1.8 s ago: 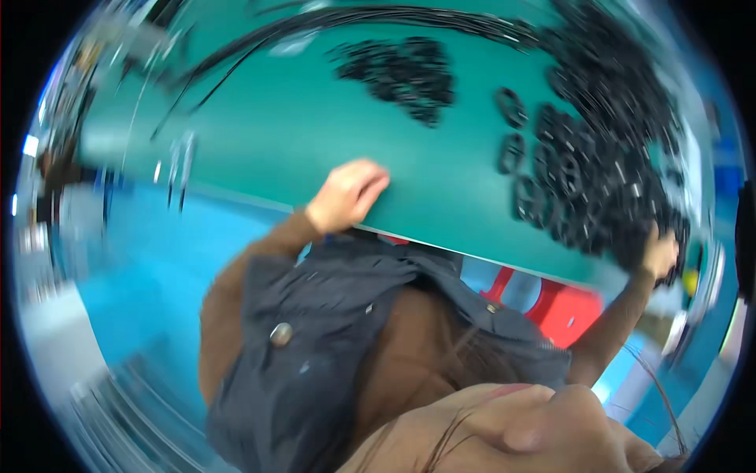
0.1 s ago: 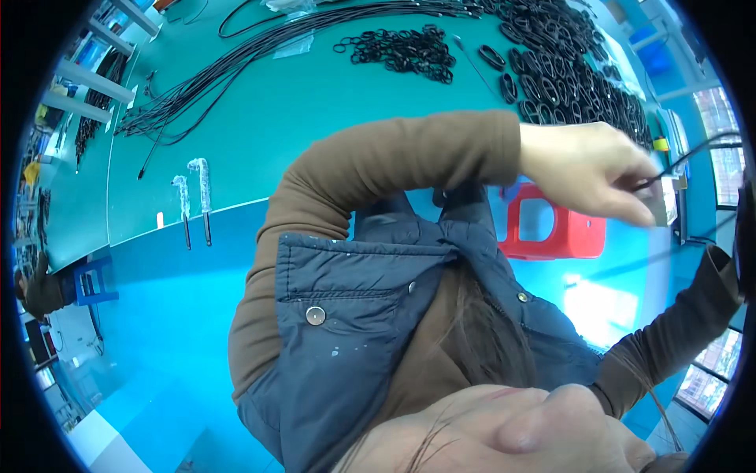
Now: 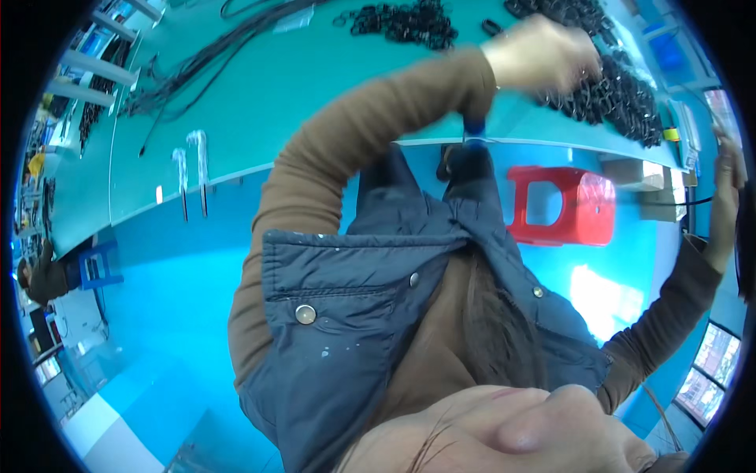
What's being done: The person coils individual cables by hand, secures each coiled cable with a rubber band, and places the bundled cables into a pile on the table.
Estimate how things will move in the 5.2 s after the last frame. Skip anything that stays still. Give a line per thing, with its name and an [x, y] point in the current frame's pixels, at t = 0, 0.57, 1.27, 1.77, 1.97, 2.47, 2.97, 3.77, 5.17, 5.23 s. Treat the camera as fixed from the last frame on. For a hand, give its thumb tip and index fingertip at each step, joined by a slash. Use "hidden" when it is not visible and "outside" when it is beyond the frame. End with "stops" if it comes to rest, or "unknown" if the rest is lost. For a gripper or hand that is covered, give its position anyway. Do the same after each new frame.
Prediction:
black cable: [691, 202] [536, 99] [498, 110] [454, 154] [443, 150] [438, 142] [414, 113] [393, 99] [445, 131] [444, 127]
left hand: [591, 88]/[592, 85] [504, 91]/[486, 86] [526, 115]/[550, 146] [451, 142]/[467, 140] [459, 151]/[486, 162] [446, 130]/[456, 121] [426, 106]/[442, 91] [407, 85]/[424, 69] [462, 147]/[477, 137] [463, 148]/[478, 137]
right hand: [711, 158]/[709, 140] [578, 152]/[584, 127] [490, 106]/[479, 95] [482, 142]/[476, 135] [456, 121]/[447, 114] [474, 143]/[470, 141] [476, 179]/[469, 174] [482, 185]/[477, 184] [466, 127]/[439, 111] [468, 132]/[438, 114]

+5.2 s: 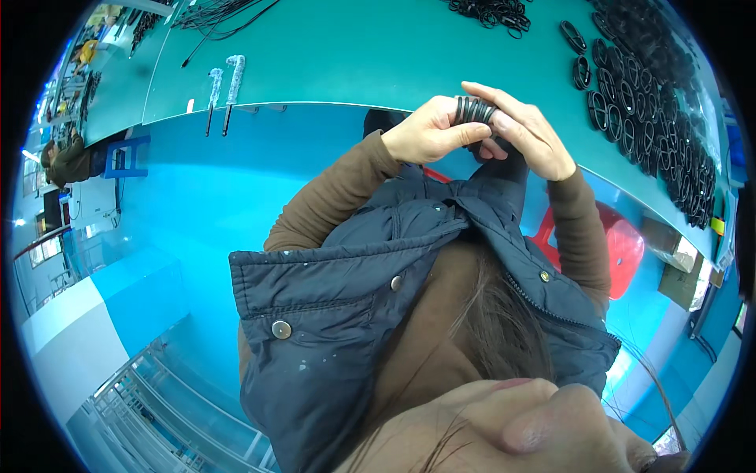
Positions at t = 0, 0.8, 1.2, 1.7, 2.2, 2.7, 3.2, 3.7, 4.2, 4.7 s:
black cable: [474, 110] [485, 107] [488, 101] [486, 110] [482, 117] [486, 113] [479, 113] [468, 112] [477, 113] [484, 113]
left hand: [486, 139]/[509, 134] [479, 130]/[496, 124] [468, 117]/[478, 105] [479, 134]/[494, 134] [487, 137]/[490, 145] [491, 136]/[498, 135] [487, 134]/[494, 130] [483, 135]/[481, 125] [485, 132]/[489, 126] [485, 137]/[491, 132]
right hand: [498, 123]/[472, 95] [465, 115]/[459, 97] [466, 106]/[463, 94] [463, 117]/[460, 94] [493, 120]/[479, 91] [500, 113]/[495, 93] [493, 112]/[493, 95] [487, 113]/[488, 106] [494, 113]/[490, 103] [471, 118]/[460, 93]

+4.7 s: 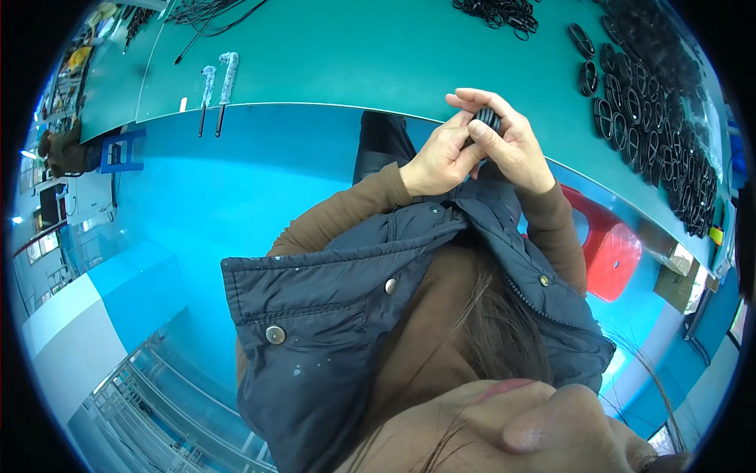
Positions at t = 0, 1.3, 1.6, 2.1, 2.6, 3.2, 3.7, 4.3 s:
black cable: [487, 119] [467, 128] [478, 124] [465, 77] [471, 75] [446, 77] [470, 87] [471, 75]
black rubber band: hidden hidden hidden hidden [488, 92] [474, 84] [486, 105] [508, 119]
left hand: [487, 144]/[493, 139] [472, 149]/[478, 147] [480, 148]/[486, 155] [471, 99]/[476, 111] [473, 87]/[478, 94] [454, 93]/[455, 107] [475, 106]/[475, 123] [480, 93]/[486, 107]
right hand: [473, 125]/[462, 98] [475, 130]/[461, 102] [467, 128]/[452, 107] [525, 36]/[527, 29] [494, 93]/[491, 95] [483, 92]/[479, 89] [488, 104]/[484, 106] [516, 126]/[501, 102]

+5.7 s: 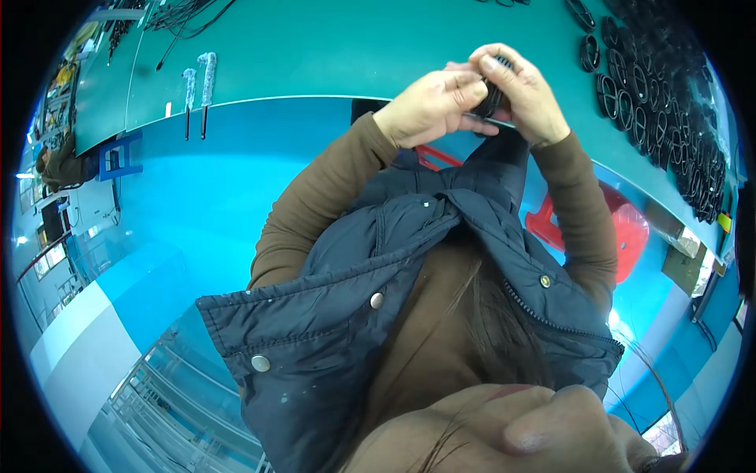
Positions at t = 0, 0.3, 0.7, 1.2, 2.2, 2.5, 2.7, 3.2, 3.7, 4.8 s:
black cable: [490, 92] [492, 86] [485, 83] [479, 73] [469, 76] [474, 80] [470, 78] [469, 86] [462, 81] [487, 94]
black rubber band: hidden hidden hidden [478, 71] [470, 75] [475, 79] [471, 77] [469, 79] [463, 75] hidden
left hand: [488, 80]/[503, 93] [478, 90]/[488, 87] [481, 106]/[494, 101] [479, 101]/[495, 96] [468, 97]/[469, 83] [468, 100]/[469, 93] [467, 99]/[474, 97] [474, 114]/[476, 107] [469, 115]/[470, 109] [483, 131]/[481, 124]
right hand: [483, 65]/[467, 61] [481, 57]/[464, 50] [473, 58]/[461, 62] [486, 75]/[464, 51] [481, 84]/[480, 85] [482, 83]/[481, 89] [483, 83]/[482, 92] [479, 85]/[478, 95] [477, 89]/[473, 95] [481, 78]/[457, 65]

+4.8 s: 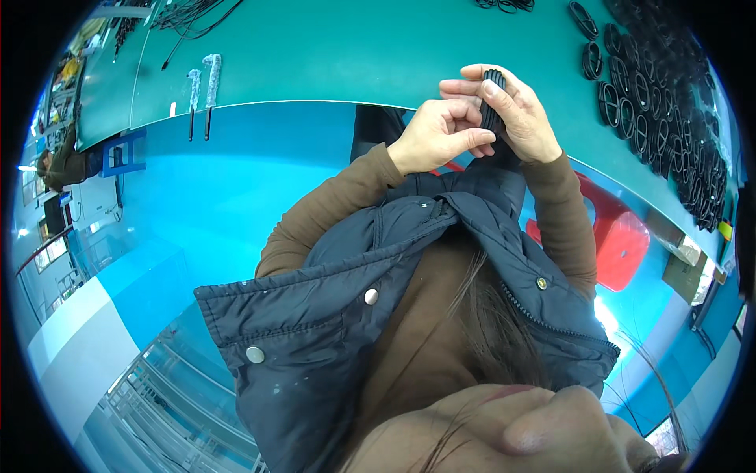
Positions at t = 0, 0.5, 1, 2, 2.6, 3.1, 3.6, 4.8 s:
black cable: [491, 102] [497, 108] [497, 116] [490, 117] [496, 106] [541, 91] [693, 123] hidden
left hand: [487, 139]/[484, 131] [488, 149]/[483, 143] [488, 155]/[479, 151] [484, 153]/[474, 147] [482, 142]/[474, 140] [509, 134]/[512, 110] [489, 94]/[495, 86] unknown
right hand: [486, 86]/[463, 72] [510, 92]/[495, 63] [509, 102]/[497, 78] [501, 105]/[485, 92] [501, 97]/[482, 78] [542, 98]/[540, 70] [686, 114]/[697, 129] outside

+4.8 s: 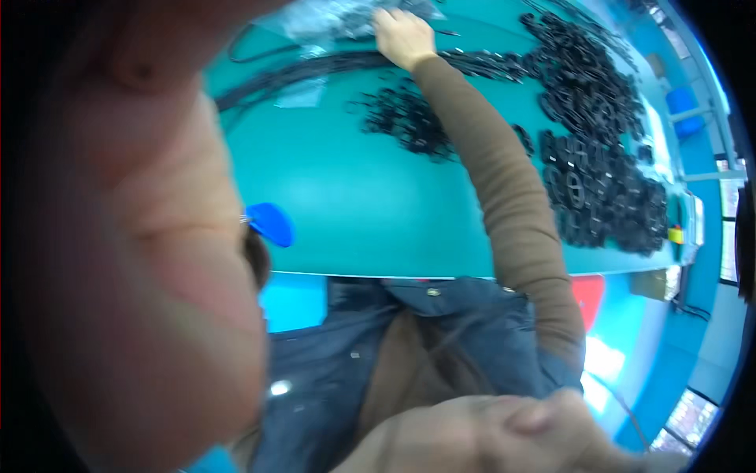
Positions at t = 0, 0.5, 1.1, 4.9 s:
black cable: hidden [350, 88] [328, 147] [229, 245]
right hand: [366, 24]/[367, 19] [372, 109]/[375, 100] [610, 129]/[611, 124] [667, 273]/[662, 258]

